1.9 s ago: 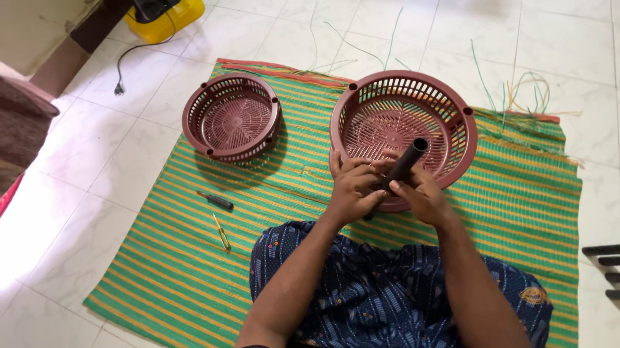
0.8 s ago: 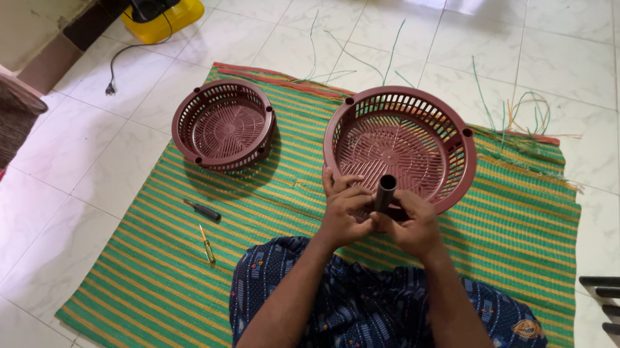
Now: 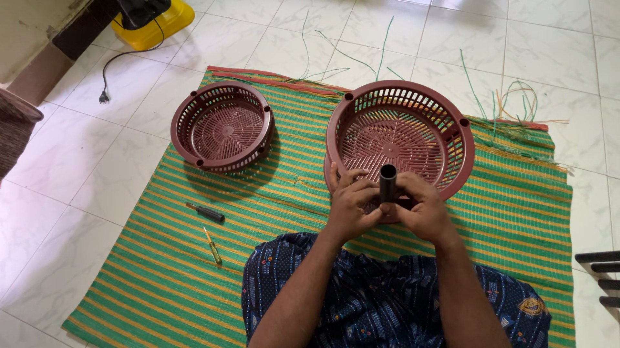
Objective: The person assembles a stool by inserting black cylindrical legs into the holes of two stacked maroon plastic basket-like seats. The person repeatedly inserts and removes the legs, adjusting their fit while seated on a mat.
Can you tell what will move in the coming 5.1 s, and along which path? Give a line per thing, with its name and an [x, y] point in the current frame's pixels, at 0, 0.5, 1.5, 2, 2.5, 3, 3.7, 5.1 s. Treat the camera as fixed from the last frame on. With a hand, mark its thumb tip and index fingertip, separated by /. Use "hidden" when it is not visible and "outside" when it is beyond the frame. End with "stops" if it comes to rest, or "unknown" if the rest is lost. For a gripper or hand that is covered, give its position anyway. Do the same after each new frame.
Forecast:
black cylindrical leg: [387, 186] [394, 187] [395, 187] [398, 189] [398, 187] [401, 189] [402, 194] [397, 186]

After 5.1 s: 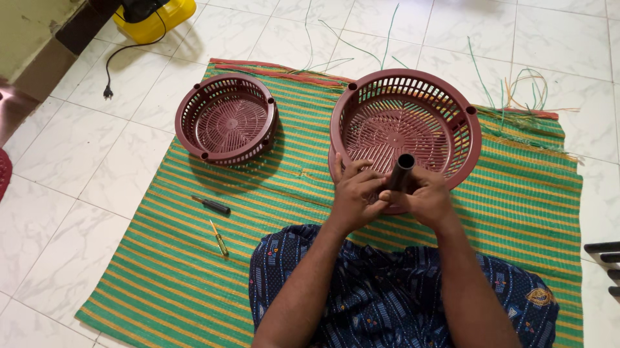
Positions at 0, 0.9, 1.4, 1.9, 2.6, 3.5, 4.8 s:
right hand: [387, 196]/[389, 178] [390, 196]/[388, 178] [393, 195]/[392, 175] [389, 195]/[386, 176] [387, 196]/[386, 177] [379, 188]/[391, 174] [448, 191]/[435, 168]

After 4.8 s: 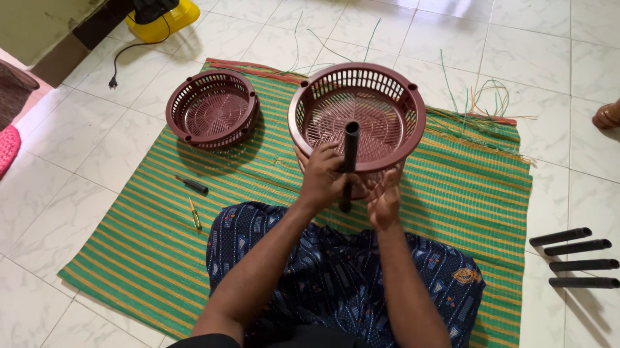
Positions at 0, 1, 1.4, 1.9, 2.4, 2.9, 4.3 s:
black cylindrical leg: [351, 149] [379, 156] [395, 142] [347, 131] [346, 160] [342, 160] [372, 138]
left hand: [347, 176]/[347, 164] [375, 174]/[370, 153] [387, 162]/[383, 129] [361, 139]/[357, 133] [343, 161]/[334, 139] [349, 165]/[332, 137] [378, 161]/[371, 128]
right hand: [391, 173]/[386, 155] [391, 164]/[420, 151] [366, 168]/[385, 152] [379, 173]/[393, 155] [357, 193]/[372, 170] [375, 187]/[376, 176] [372, 171]/[404, 153]

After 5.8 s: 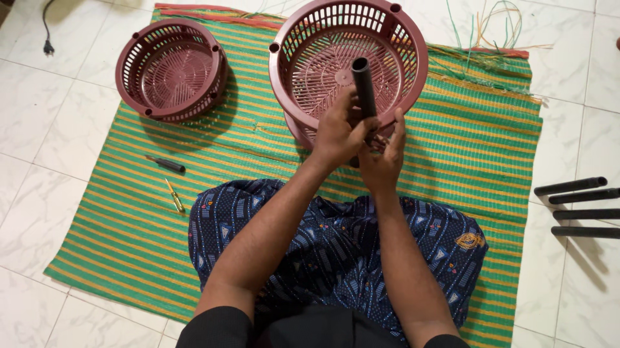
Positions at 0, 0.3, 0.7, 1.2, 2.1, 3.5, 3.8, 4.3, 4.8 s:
black cylindrical leg: [365, 94] [380, 104] [378, 102] [371, 94] [371, 97] [385, 104] stops
left hand: [375, 120]/[364, 93] [379, 127]/[375, 99] [381, 125]/[375, 91] [386, 117]/[374, 104] [385, 123]/[374, 101] [383, 135]/[380, 111] [379, 137]/[378, 105] [374, 134]/[376, 108] [371, 132]/[371, 84]
right hand: [360, 138]/[400, 112] [361, 138]/[399, 113] [360, 139]/[397, 114] [359, 139]/[395, 114] [373, 135]/[409, 111] [373, 116]/[387, 92] [373, 118]/[386, 93] [370, 121]/[382, 98] [367, 124]/[374, 100]

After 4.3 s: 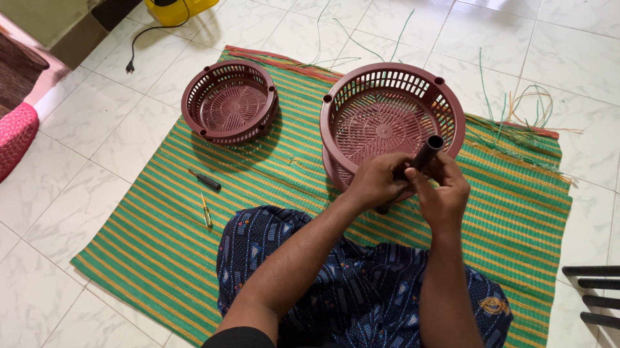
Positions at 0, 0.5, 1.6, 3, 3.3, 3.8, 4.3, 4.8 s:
left hand: [410, 183]/[415, 160] [407, 181]/[414, 137] [406, 184]/[412, 133] stops
right hand: [409, 170]/[424, 151] [405, 173]/[415, 152] [403, 172]/[416, 155] [405, 171]/[412, 156] [403, 169]/[416, 155] [404, 172]/[411, 155] stops

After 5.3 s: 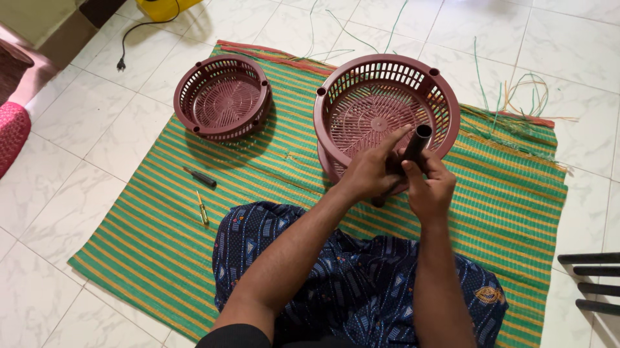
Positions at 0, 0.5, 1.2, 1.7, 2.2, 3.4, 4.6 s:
black cylindrical leg: [415, 147] [410, 151] [414, 151] [412, 151] [409, 157] [398, 168] [391, 168]
large stacked maroon basket assembly: [387, 119] [382, 119] [383, 118] [377, 120] [374, 120] stops
left hand: [401, 180]/[407, 124] [398, 179]/[405, 124] [401, 178]/[404, 122] [403, 178]/[402, 122] [399, 187]/[398, 124] [393, 189]/[392, 121] [385, 194]/[387, 123]
right hand: [404, 162]/[407, 149] [399, 166]/[408, 150] [397, 166]/[406, 150] [398, 165]/[407, 147] [409, 162]/[413, 145] [408, 136]/[399, 136] [388, 146]/[386, 139]

